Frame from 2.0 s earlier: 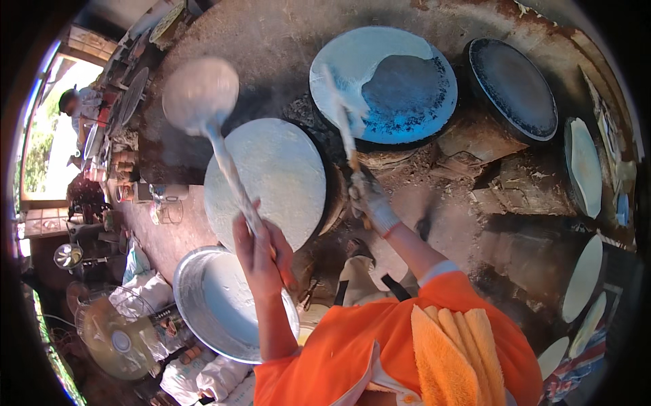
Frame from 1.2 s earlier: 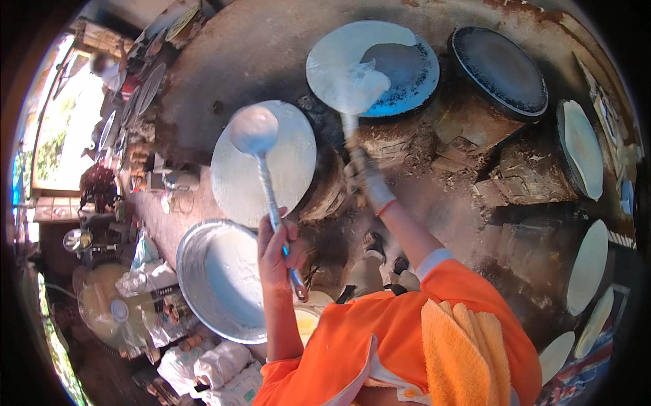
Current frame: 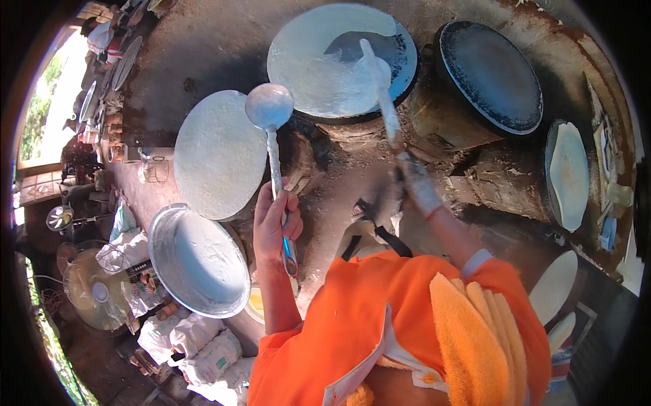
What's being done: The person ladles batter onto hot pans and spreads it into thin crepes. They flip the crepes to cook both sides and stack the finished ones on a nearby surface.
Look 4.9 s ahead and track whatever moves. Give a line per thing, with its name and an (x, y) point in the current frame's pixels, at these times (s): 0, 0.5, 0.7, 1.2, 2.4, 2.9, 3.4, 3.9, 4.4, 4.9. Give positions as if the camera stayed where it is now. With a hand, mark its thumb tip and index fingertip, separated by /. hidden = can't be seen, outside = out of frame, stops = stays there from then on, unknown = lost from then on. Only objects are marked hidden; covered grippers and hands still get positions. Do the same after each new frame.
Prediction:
metal ladle: (273, 157) (287, 148) (306, 135) (350, 109) (260, 123) (288, 128) (299, 84) (291, 94) (292, 92) (351, 106)
long wooden spreading spatula: (390, 114) (402, 87) (368, 112) (418, 90) (360, 78) (417, 100) (375, 70) (358, 101) (399, 103) (422, 106)
left hand: (281, 192)/(285, 181) (295, 190)/(297, 176) (309, 174)/(318, 161) (351, 148)/(355, 138) (261, 158)/(270, 145) (293, 169)/(303, 152) (300, 99)/(304, 99) (297, 112)/(295, 116) (277, 122)/(298, 109) (346, 131)/(353, 125)
right hand: (399, 163)/(395, 170) (424, 126)/(422, 138) (402, 146)/(400, 158) (442, 129)/(435, 140) (381, 125)/(383, 106) (419, 129)/(414, 118) (391, 110)/(387, 98) (376, 126)/(374, 123) (390, 115)/(384, 99) (429, 157)/(432, 134)

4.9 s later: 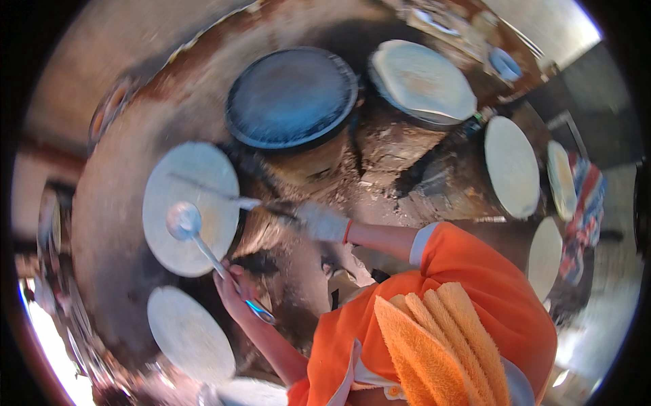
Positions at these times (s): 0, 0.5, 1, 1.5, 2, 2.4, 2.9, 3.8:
metal ladle: (207, 254) (308, 128) (341, 103) (417, 111) (518, 177) (533, 191) (535, 208) (556, 217)
long wooden spreading spatula: (244, 202) (316, 164) (343, 129) (407, 135) (508, 197) (523, 204) (525, 223) (550, 226)
thin round crepe: (423, 80) (415, 83) (411, 55) (536, 126) (569, 247) (583, 264) (543, 265) (561, 264)
thin round crepe: (544, 259) (544, 259) (544, 259) (544, 259) (544, 259) (544, 259) (544, 259) (558, 259)
left hand: (220, 272)/(222, 262) (329, 171)/(318, 155) (361, 139)/(350, 127) (415, 148)/(412, 134) (511, 202)/(508, 189) (523, 216)/(523, 203) (527, 229)/(526, 217) (545, 244)/(545, 229)
right hand: (284, 229)/(272, 209) (427, 116)/(423, 104) (452, 72)/(451, 64) (589, 134)/(590, 134) (587, 275)/(590, 270) (604, 291)/(610, 288) (523, 284)/(526, 277) (547, 286)/(549, 285)

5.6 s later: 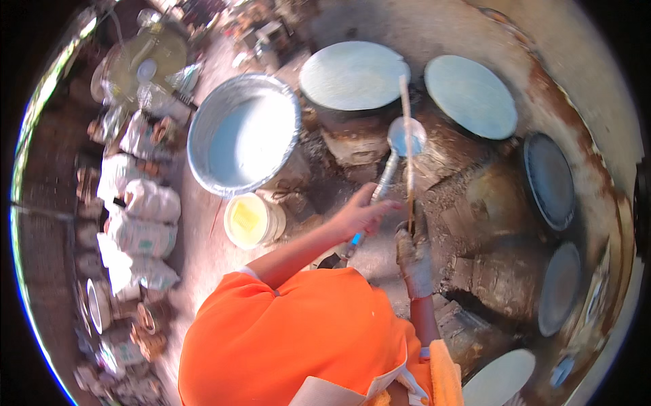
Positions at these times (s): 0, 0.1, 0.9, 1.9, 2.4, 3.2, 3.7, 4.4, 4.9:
metal ladle: (388, 175) (369, 179) (268, 160) (206, 99) (190, 123) (307, 76) (553, 169) (559, 188) (545, 137)
long wooden spreading spatula: (410, 167) (407, 168) (282, 155) (232, 61) (243, 111) (370, 115) (541, 212) (545, 226) (555, 205)
left hand: (394, 212)/(392, 201) (374, 206)/(370, 200) (275, 165)/(271, 169) (208, 105)/(212, 107) (193, 134)/(199, 135) (296, 85)/(305, 89) (549, 167)/(548, 178) (542, 182)/(554, 184) (530, 140)/(538, 137)
right hand: (405, 235)/(420, 212) (406, 226)/(414, 206) (298, 166)/(295, 156) (262, 80)/(255, 68) (276, 129)/(275, 116) (388, 156)/(391, 148) (519, 244)/(522, 232) (523, 237)/(529, 240) (541, 209)/(548, 213)

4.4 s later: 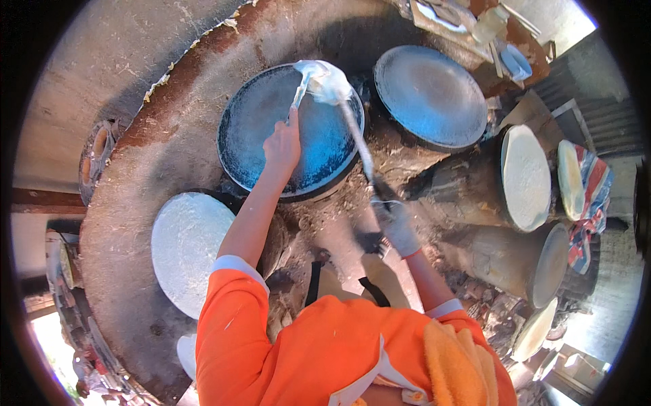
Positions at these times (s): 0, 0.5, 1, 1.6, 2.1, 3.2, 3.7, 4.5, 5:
metal ladle: (298, 98) (218, 130) (263, 112) (238, 183) (234, 132) (275, 234) (176, 255) hidden hidden
long wooden spreading spatula: (361, 147) (328, 121) (351, 107) (281, 128) (285, 130) (292, 165) (276, 187) (322, 179) (337, 177)
left hand: (289, 134)/(291, 109) (228, 165)/(220, 144) (273, 145)/(266, 129) (264, 217)/(245, 203) (247, 154)/(237, 144) (309, 274)/(287, 257) (222, 296)/(201, 275) outside outside
right hand: (378, 203)/(380, 184) (336, 156)/(340, 135) (361, 146)/(359, 127) (315, 154)/(309, 139) (330, 156)/(323, 146) (344, 185)/(342, 182) (279, 217)/(280, 224) (320, 208)/(318, 213) (358, 213)/(359, 224)

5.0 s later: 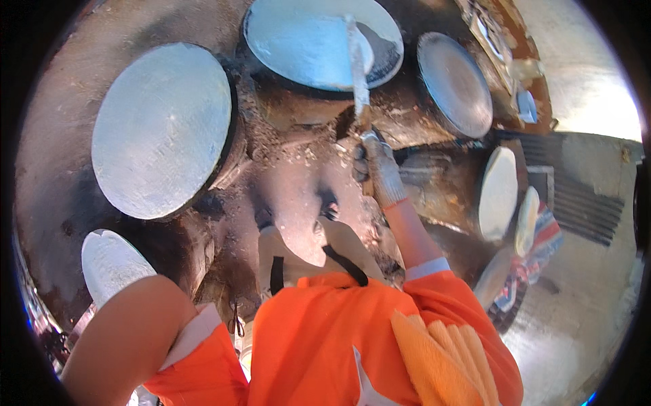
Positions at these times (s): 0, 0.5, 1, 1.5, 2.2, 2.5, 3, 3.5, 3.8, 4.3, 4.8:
metal ladle: hidden hidden (257, 115) (320, 73) (335, 38) (314, 24) (326, 109) (494, 8) (514, 50) (467, 85) (471, 66)
long wooden spreading spatula: (360, 91) (365, 88) (376, 79) (362, 68) (367, 84) (382, 101) (335, 86) (313, 109) (457, 117) (468, 121) (472, 113)
right hand: (363, 135)/(359, 148) (387, 137)/(383, 152) (391, 130)/(391, 147) (377, 104)/(376, 103) (383, 115)/(375, 109) (399, 143)/(391, 140) (353, 133)/(348, 144) (343, 145)/(340, 143) (443, 143)/(441, 137) (450, 147)/(442, 151) (461, 142)/(466, 138)

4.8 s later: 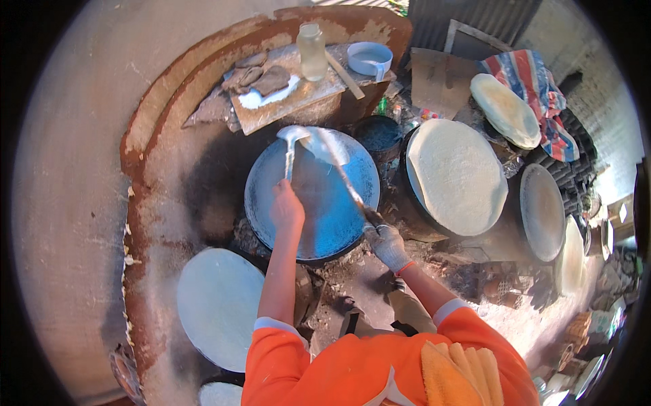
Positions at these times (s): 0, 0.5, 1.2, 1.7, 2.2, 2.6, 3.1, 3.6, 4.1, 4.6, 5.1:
metal ladle: (290, 160) (239, 240) (239, 257) (241, 252) (264, 240) (297, 284) (220, 294) (234, 353) (252, 376) (267, 339) (289, 321)
long wooden spreading spatula: (348, 185) (321, 179) (308, 192) (307, 204) (302, 205) (303, 202) (296, 254) (293, 255) (314, 266) (364, 232) (371, 217)
left hand: (292, 193)/(286, 187) (253, 264)/(254, 259) (258, 285)/(255, 274) (260, 270)/(262, 269) (285, 278)/(272, 271) (327, 319)/(312, 312) (265, 336)/(260, 326) (277, 384)/(263, 373) (290, 399)/(281, 390) (304, 367)/(298, 357) (333, 354)/(315, 341)
right hand: (372, 225)/(373, 209) (345, 217)/(344, 200) (343, 219)/(340, 211) (354, 210)/(342, 200) (352, 218)/(345, 217) (343, 214)/(330, 214) (338, 277)/(336, 275) (303, 284)/(306, 292) (327, 292)/(331, 297) (382, 260)/(385, 270) (403, 245)/(410, 260)

